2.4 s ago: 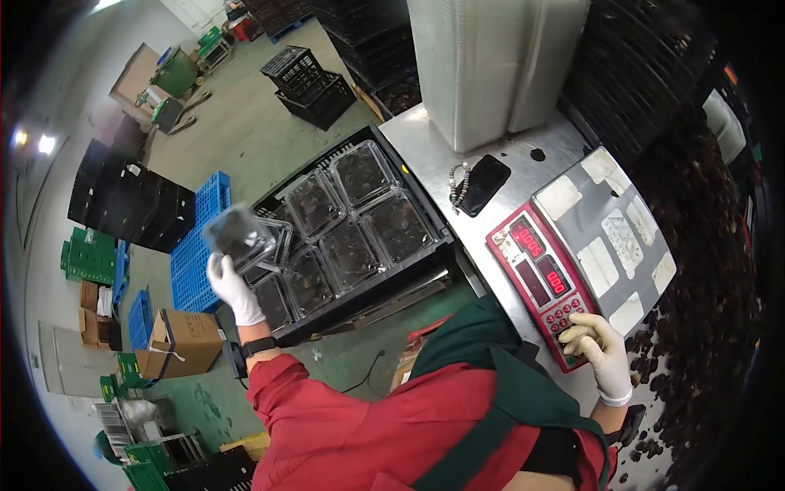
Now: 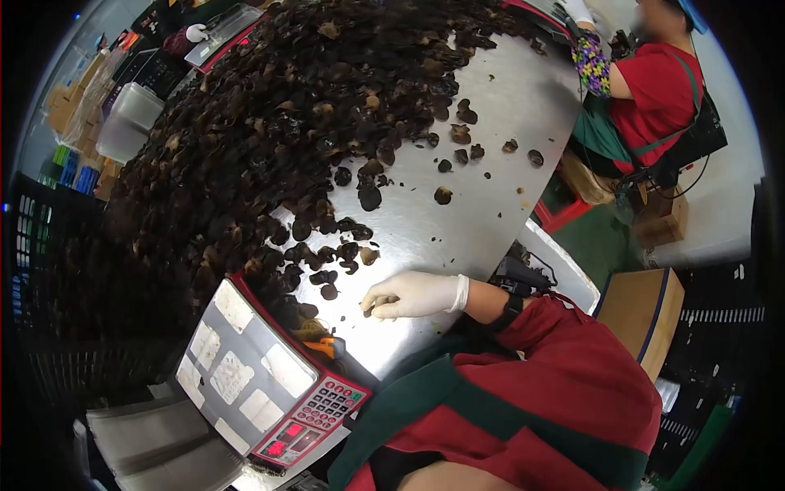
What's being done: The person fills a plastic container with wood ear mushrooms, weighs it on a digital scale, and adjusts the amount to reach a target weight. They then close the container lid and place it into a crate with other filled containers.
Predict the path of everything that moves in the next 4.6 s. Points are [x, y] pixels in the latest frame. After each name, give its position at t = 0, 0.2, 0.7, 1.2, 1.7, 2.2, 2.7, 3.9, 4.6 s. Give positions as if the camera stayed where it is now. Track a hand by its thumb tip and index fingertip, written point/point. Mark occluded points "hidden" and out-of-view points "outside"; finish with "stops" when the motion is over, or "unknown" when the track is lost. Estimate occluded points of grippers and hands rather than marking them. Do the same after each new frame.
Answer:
clear plastic clamshell container: hidden [113, 412] [232, 358] [236, 364] [227, 371] stops
few wood ear mushroom pieces: hidden hidden hidden [460, 118] [461, 168] [453, 146] [249, 405] [254, 394] [254, 394]
right hand: [377, 314]/[365, 312] [375, 316]/[362, 314] [446, 143]/[441, 120] [453, 124]/[449, 121] [463, 170]/[455, 161] [459, 147]/[446, 143] [261, 407]/[242, 391] [328, 278]/[313, 260] [292, 254]/[294, 255]

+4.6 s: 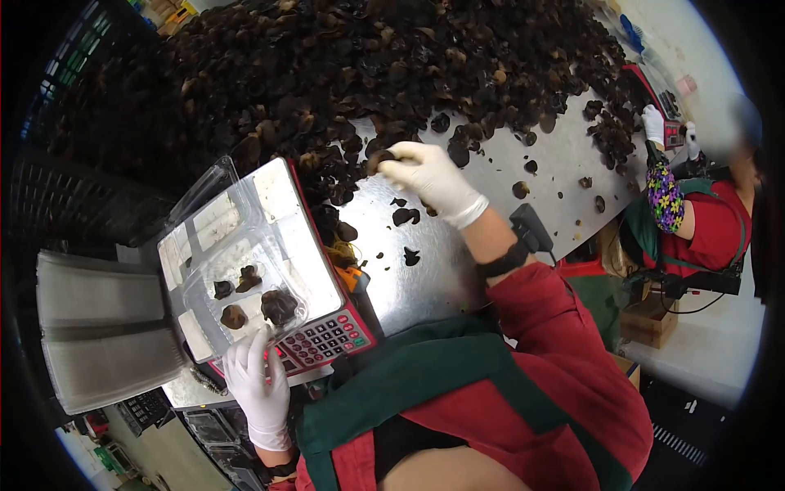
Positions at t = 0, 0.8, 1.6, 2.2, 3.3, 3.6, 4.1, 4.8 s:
handful of wood ear mushrooms: hidden hidden hidden hidden hidden hidden [354, 166] [275, 234]
left hand: [265, 352]/[262, 329] [266, 350]/[262, 329] [268, 354]/[262, 330] [262, 357]/[256, 336] [268, 353]/[262, 330] [268, 351]/[262, 328] [264, 350]/[261, 328] [255, 294]/[237, 274]
right hand: [379, 167]/[375, 169] [460, 183]/[456, 175] [404, 223]/[407, 214] [247, 343]/[242, 321] [346, 204]/[310, 162] [332, 201]/[320, 182] [330, 135]/[333, 138] [260, 184]/[239, 211]

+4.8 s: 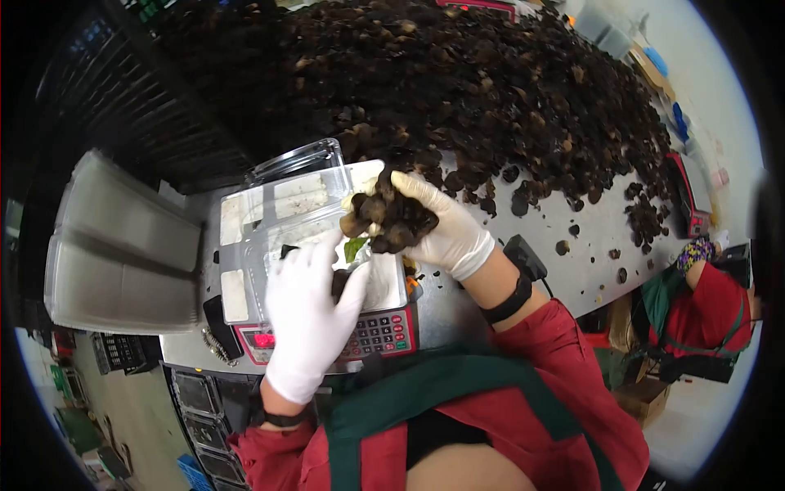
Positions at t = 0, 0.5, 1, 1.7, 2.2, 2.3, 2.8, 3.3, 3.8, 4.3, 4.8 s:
handful of wood ear mushrooms: [390, 218] [302, 276] [321, 273] hidden hidden hidden hidden hidden hidden hidden hidden
small green leaf: [355, 248] [259, 296] [436, 347] hidden hidden hidden hidden hidden hidden hidden hidden
dark wood ear mushroom piece: [622, 275] [622, 275] [622, 275] [622, 275] [622, 275] [622, 275] [621, 272] [619, 325] [616, 260] hidden hidden
left hand: [349, 266]/[342, 242] [261, 302]/[257, 304] [426, 361]/[428, 351] [478, 259]/[470, 225] [553, 276]/[564, 262] [570, 299]/[580, 284] [570, 313]/[580, 297] [587, 274]/[594, 248] [574, 361]/[579, 347] [517, 354]/[526, 335] [510, 362]/[516, 353]
right hand: [396, 172]/[368, 187] [287, 260]/[282, 236] [440, 345]/[437, 332] [595, 286]/[599, 274] [567, 277]/[567, 274] [586, 291]/[585, 293] [626, 277]/[628, 274] [624, 328]/[623, 323] [622, 255]/[621, 242] [520, 214]/[518, 196] [475, 154]/[480, 129]

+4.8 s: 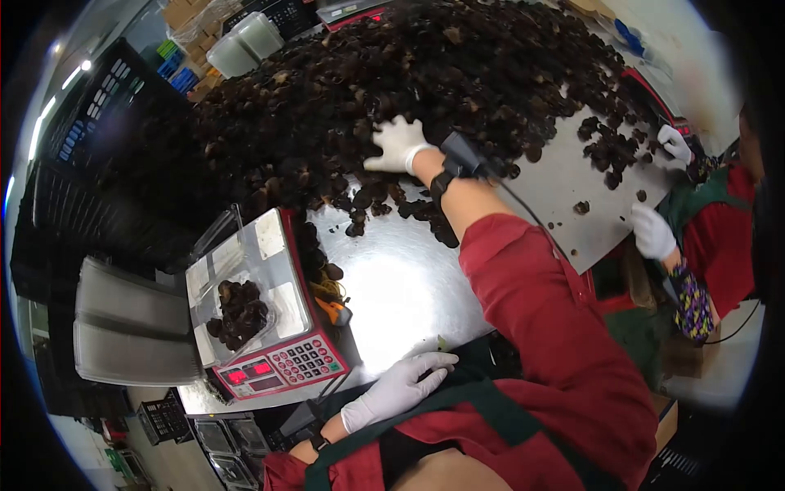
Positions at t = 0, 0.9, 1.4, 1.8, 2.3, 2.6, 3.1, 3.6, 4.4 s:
left hand: [443, 371]/[453, 358] [470, 402]/[476, 386] [350, 401]/[360, 389] [371, 401]/[387, 385] [372, 385]/[390, 371] [372, 385]/[388, 372] [372, 392]/[388, 382] [377, 384]/[391, 382] [403, 379]/[417, 374]
right hand: [371, 166]/[375, 139] [328, 282]/[340, 278] [309, 235]/[306, 221] [340, 182]/[328, 163] [268, 211]/[252, 195] [326, 185]/[312, 167] [396, 188]/[386, 149] [458, 223]/[453, 185] [420, 185]/[421, 181]

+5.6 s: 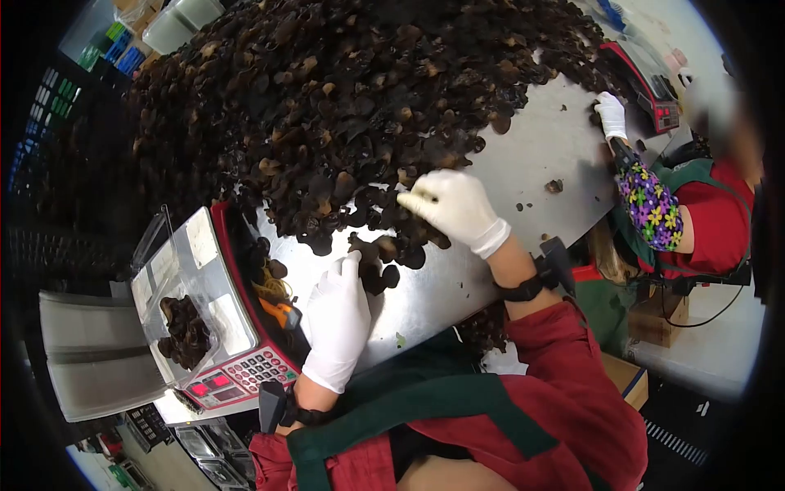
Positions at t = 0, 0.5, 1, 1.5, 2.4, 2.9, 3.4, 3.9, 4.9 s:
handful of wood ear mushrooms: hidden hidden hidden hidden hidden [410, 227] [430, 186] [351, 214] [190, 326]
left hand: [356, 281]/[355, 258] [331, 278]/[311, 246] [340, 279]/[337, 255] [369, 291]/[351, 250] [369, 318]/[369, 285] [379, 330]/[381, 295] [324, 358]/[330, 327] [154, 363]/[138, 346] [177, 356]/[152, 332]
right hand: [403, 204]/[419, 200] [366, 227]/[364, 206] [362, 288]/[350, 255] [385, 262]/[385, 275] [403, 155]/[404, 152] [399, 244]/[395, 218] [430, 154]/[409, 159] [336, 182]/[309, 197] [378, 189]/[377, 159]

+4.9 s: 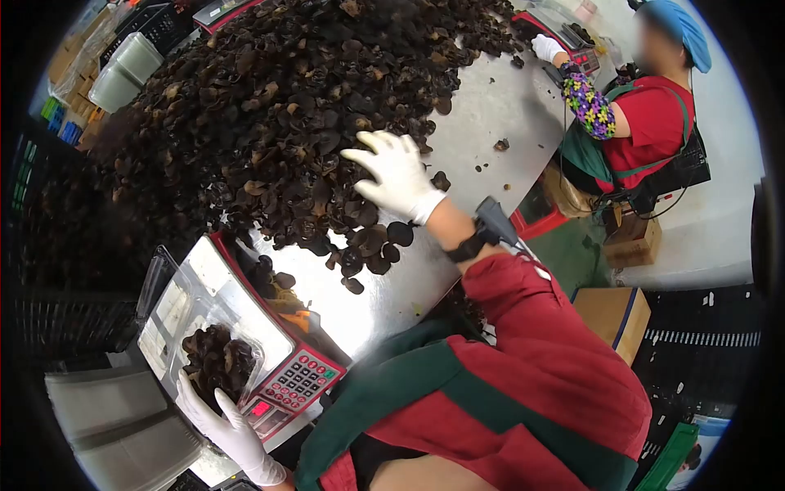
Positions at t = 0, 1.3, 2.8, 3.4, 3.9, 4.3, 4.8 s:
small handful of wood ear mushrooms: hidden hidden hidden [324, 290] [300, 277] [307, 311] [312, 307]
left hand: [213, 391]/[181, 375] [212, 394]/[180, 379] [160, 447]/[133, 435] [143, 355]/[126, 346] [154, 353]/[132, 330] [304, 337]/[300, 312] [281, 340]/[275, 338]
right hand: [361, 180]/[355, 155] [354, 118]/[352, 115] [183, 321]/[178, 301] [287, 274]/[284, 275] [267, 249]/[254, 259] [274, 285]/[256, 301] [312, 340]/[283, 312]

